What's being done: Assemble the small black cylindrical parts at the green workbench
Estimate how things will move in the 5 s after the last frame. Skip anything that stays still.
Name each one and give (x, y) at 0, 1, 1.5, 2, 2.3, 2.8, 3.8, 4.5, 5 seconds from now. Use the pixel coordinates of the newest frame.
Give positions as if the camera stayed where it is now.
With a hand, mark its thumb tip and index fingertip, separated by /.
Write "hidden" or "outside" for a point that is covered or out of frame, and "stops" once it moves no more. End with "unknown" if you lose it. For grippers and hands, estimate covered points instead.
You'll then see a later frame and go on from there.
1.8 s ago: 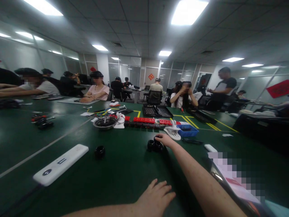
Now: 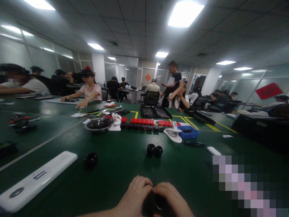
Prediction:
right hand: (154, 216)/(150, 193) (157, 215)/(152, 184) outside/(153, 182) outside/(153, 184) outside/(153, 186) outside/(152, 185) outside/(152, 188) (160, 216)/(153, 190) outside/(152, 189)

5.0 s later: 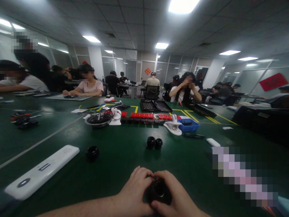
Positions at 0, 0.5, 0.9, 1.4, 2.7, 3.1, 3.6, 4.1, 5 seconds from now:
right hand: (159, 204)/(152, 178) (158, 203)/(153, 174) (158, 207)/(152, 172) (159, 206)/(151, 175) (159, 209)/(152, 176) (161, 204)/(152, 178) (161, 201)/(154, 174) (158, 206)/(155, 168) (161, 202)/(155, 169)

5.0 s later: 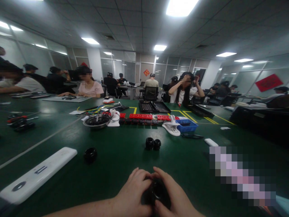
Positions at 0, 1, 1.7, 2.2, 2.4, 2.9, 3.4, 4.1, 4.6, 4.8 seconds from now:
right hand: (159, 204)/(153, 170) (159, 208)/(150, 178) (156, 204)/(151, 177) (155, 207)/(150, 176) (158, 204)/(151, 177) stops

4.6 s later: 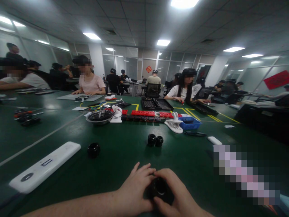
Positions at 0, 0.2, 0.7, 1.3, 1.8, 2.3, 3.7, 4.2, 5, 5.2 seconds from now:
right hand: (160, 198)/(153, 176) (160, 203)/(153, 174) (161, 203)/(151, 176) (160, 204)/(151, 174) (162, 202)/(152, 173) (162, 200)/(153, 173) (155, 199)/(152, 173) (158, 201)/(153, 171) (157, 200)/(152, 174) (161, 199)/(153, 175)

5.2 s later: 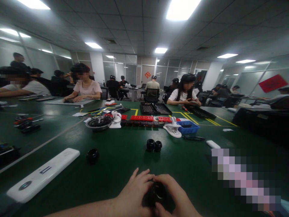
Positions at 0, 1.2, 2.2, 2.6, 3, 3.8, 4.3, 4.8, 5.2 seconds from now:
left hand: (155, 216)/(162, 186) (156, 212)/(156, 187) (155, 210)/(156, 185) outside/(157, 187) (154, 214)/(157, 188) (154, 213)/(157, 190) (155, 212)/(156, 191) (154, 215)/(159, 186) (152, 212)/(158, 189)
right hand: (159, 205)/(152, 180) (159, 199)/(154, 173) (156, 206)/(150, 177) (153, 210)/(150, 174) (156, 206)/(151, 173) (158, 205)/(153, 170) (156, 203)/(153, 169) (160, 207)/(150, 174) (155, 201)/(151, 173)

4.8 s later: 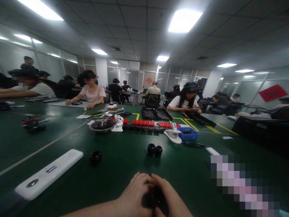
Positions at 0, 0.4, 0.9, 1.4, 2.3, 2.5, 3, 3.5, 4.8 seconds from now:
right hand: (160, 211)/(151, 178) (155, 205)/(152, 177) (157, 206)/(154, 175) (162, 209)/(156, 178) (159, 209)/(157, 175) (156, 209)/(157, 175) (160, 207)/(155, 175) (158, 206)/(153, 179) (155, 211)/(151, 178)

